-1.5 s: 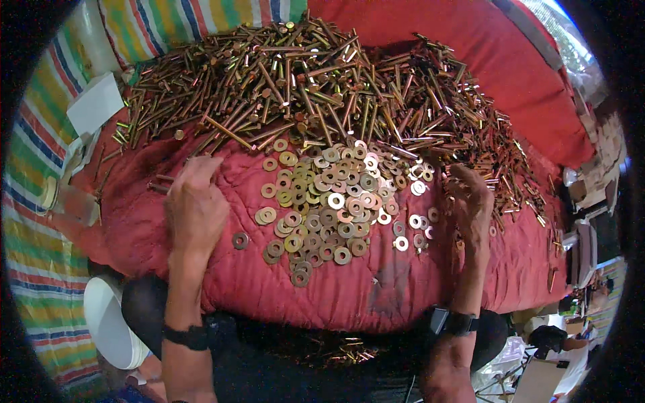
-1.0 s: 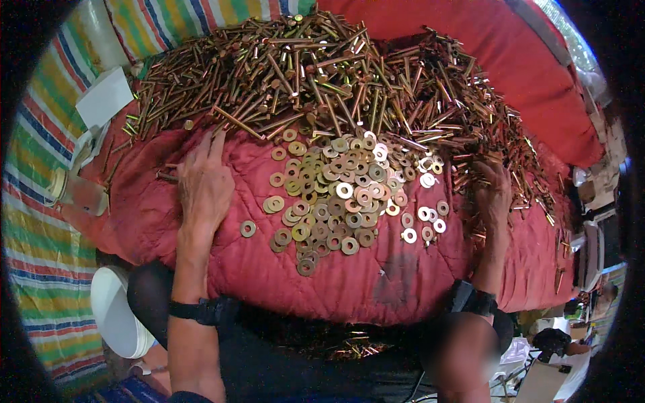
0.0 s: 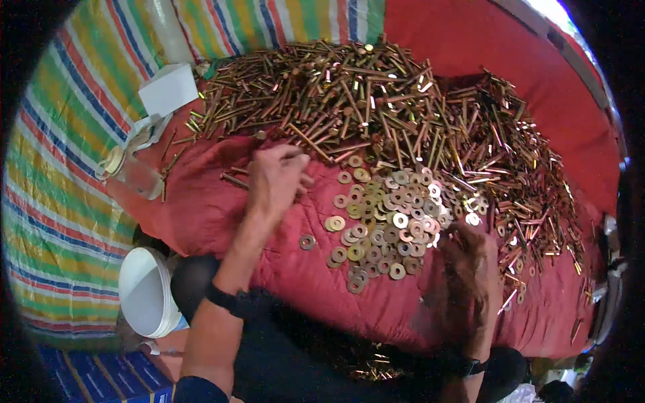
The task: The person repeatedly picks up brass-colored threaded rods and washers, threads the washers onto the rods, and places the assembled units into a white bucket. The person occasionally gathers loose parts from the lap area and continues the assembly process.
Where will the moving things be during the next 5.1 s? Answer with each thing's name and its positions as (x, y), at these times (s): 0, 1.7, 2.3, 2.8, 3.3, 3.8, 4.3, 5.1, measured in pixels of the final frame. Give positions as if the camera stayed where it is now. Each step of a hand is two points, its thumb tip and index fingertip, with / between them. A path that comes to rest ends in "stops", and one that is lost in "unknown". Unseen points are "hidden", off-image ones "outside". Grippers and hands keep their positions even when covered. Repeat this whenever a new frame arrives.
brass hex bolt: (300, 186) (397, 273) (417, 286) (408, 277) (398, 272) (401, 284) stops
brass flat washer: hidden (432, 257) (415, 287) (405, 276) hidden hidden hidden hidden
copper-colored anchor sleeve: (492, 218) (449, 261) (476, 264) (450, 253) (415, 271) (403, 283) (399, 283) (398, 281)
left hand: (308, 157)/(303, 158) (396, 279)/(396, 270) (405, 297)/(404, 285) (394, 283)/(395, 275) (395, 266)/(407, 261) (396, 284)/(405, 276) (393, 285)/(399, 276) (392, 277)/(389, 283)
right hand: (447, 246)/(451, 237) (437, 269)/(439, 262) (495, 241)/(481, 242) (467, 240)/(461, 226) (433, 258)/(433, 239) (468, 218)/(468, 204) (464, 226)/(470, 222) (479, 268)/(477, 254)

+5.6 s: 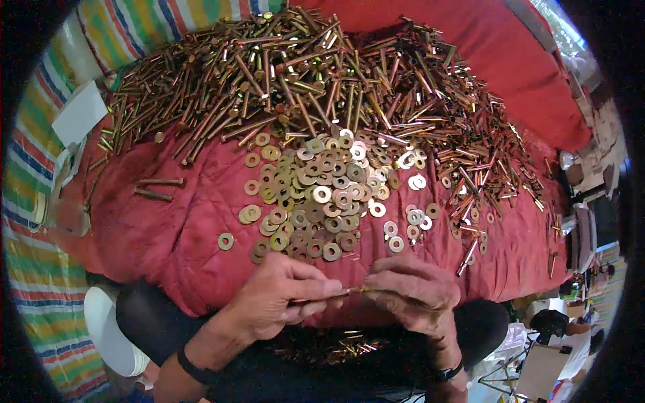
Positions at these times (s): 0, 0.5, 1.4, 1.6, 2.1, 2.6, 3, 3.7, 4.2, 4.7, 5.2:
brass hex bolt: (333, 294) (332, 301) (338, 298) (338, 297) (342, 292) (347, 290) (354, 295) (353, 292) (350, 291) hidden hidden
copper-colored anchor sleeve: (326, 295) (328, 301) (334, 299) (334, 298) (344, 292) (350, 289) (356, 294) (355, 292) (353, 291) hidden hidden
left hand: (333, 285)/(335, 297) (330, 291)/(332, 306) (339, 288)/(338, 304) (337, 288)/(340, 303) (340, 291)/(339, 299) (341, 288)/(343, 292) (347, 292)/(348, 296) (345, 292)/(345, 298) (344, 290)/(344, 295) (321, 278)/(318, 270) (284, 146)/(305, 127)
right hand: (373, 295)/(366, 278) (369, 305)/(364, 290) (374, 300)/(368, 283) (376, 300)/(369, 283) (368, 299)/(371, 279) (376, 292)/(380, 273) (368, 303)/(373, 284) (361, 302)/(367, 277) (366, 297)/(379, 287) (446, 186)/(447, 173) (401, 150)/(386, 119)

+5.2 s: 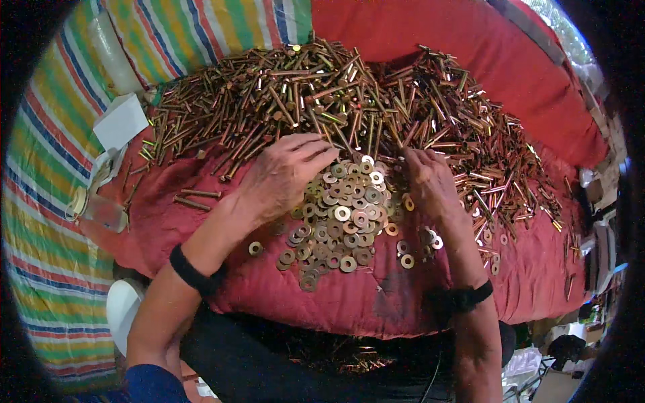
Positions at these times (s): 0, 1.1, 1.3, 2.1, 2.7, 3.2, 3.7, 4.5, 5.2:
brass hex bolt: hidden (304, 140) (296, 211) (343, 255) (341, 247) (364, 266) (361, 263) (336, 277) (353, 278)
brass flat washer: hidden hidden hidden (400, 233) (381, 263) (365, 266) (359, 263) (340, 278) hidden
copper-colored anchor sleeve: hidden hidden (469, 210) (418, 231) (397, 254) (420, 254) (415, 236) (380, 263) (357, 278)
left hand: (311, 170)/(330, 154) (302, 169)/(302, 165) (298, 199)/(310, 199) (344, 250)/(347, 238) (343, 253)/(336, 235) (351, 274)/(346, 268) (349, 273)/(343, 265) (331, 265)/(335, 272) (353, 282)/(364, 276)
right hand: (419, 175)/(405, 146) (406, 240)/(404, 215) (459, 232)/(457, 221) (409, 242)/(416, 239) (385, 268)/(389, 254) (439, 234)/(417, 235) (439, 224)/(405, 226) (384, 261)/(388, 233) (414, 192)/(412, 176)

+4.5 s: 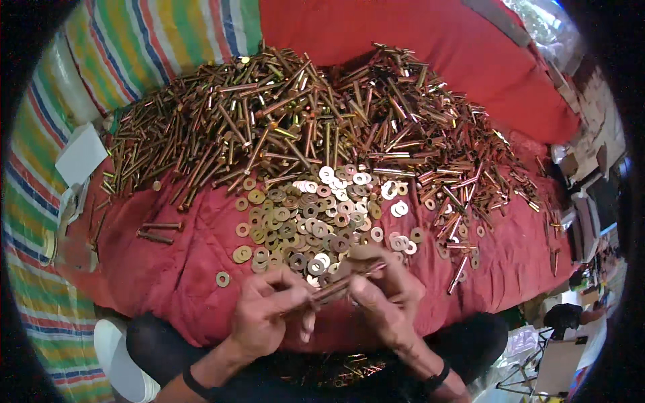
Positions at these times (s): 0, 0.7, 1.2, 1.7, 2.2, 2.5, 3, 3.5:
brass hex bolt: (307, 301) (326, 298) (339, 293) (328, 298) (330, 302) (326, 300) (325, 310) (329, 313)
copper-colored anchor sleeve: (351, 281) (330, 297) (342, 293) (331, 298) (332, 301) (329, 300) (327, 310) (331, 312)
small brass cone nut: hidden hidden hidden (395, 257) (364, 283) (358, 293) (356, 304) (356, 307)
left hand: (300, 289)/(305, 296) (326, 303)/(337, 294) (338, 300)/(346, 291) (324, 297)/(328, 300) (325, 303)/(328, 309) (322, 299)/(324, 307) (322, 303)/(325, 312) (325, 308)/(326, 316)
right hand: (355, 279)/(355, 248) (380, 197)/(376, 181) (399, 217)/(395, 210) (408, 257)/(392, 242) (367, 287)/(359, 275) (358, 303)/(357, 285) (358, 316)/(354, 296) (356, 319)/(354, 297)

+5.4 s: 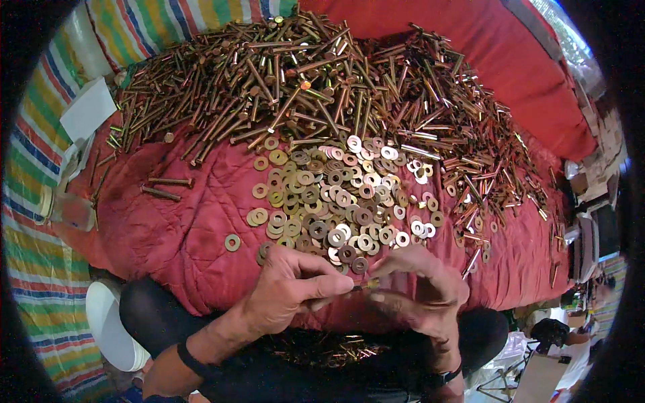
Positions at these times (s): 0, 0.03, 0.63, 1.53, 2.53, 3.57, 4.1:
brass hex bolt: hidden hidden hidden hidden (325, 204) (350, 267) (339, 259)
brass flat washer: hidden hidden hidden hidden hidden (383, 254) (347, 256)
copper-colored anchor sleeve: hidden hidden hidden hidden hidden (419, 258) (390, 250)
left hand: (346, 283)/(346, 290) (346, 284)/(346, 290) (347, 289)/(345, 295) (283, 149)/(279, 129) (299, 225)/(300, 216) (347, 275)/(348, 267) (334, 267)/(337, 256)
right hand: (375, 292)/(389, 258) (373, 293)/(386, 260) (368, 296)/(377, 283) (465, 187)/(460, 162) (407, 242)/(411, 225) (388, 256)/(387, 253) (392, 259)/(393, 225)

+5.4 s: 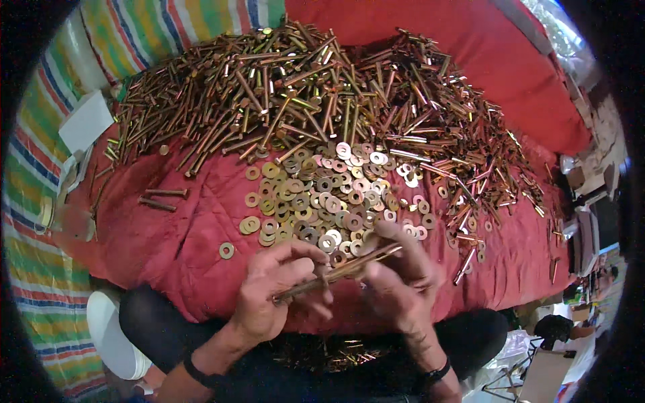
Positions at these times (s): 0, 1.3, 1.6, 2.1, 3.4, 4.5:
brass hex bolt: (307, 287) (331, 287) (329, 295) (333, 298) (340, 297) hidden
copper-colored anchor sleeve: (365, 261) (333, 287) (332, 295) (336, 298) (344, 296) hidden
small brass cone nut: hidden (370, 277) (359, 292) (361, 294) (365, 293) hidden
left hand: (308, 263)/(326, 256) (324, 284)/(328, 288) (325, 291)/(326, 300) (330, 293)/(331, 304) (333, 295)/(334, 297) (284, 231)/(284, 220)
right hand: (363, 270)/(370, 228) (369, 287)/(371, 261) (364, 303)/(360, 283) (363, 304)/(362, 283) (361, 301)/(365, 276) (423, 175)/(427, 160)

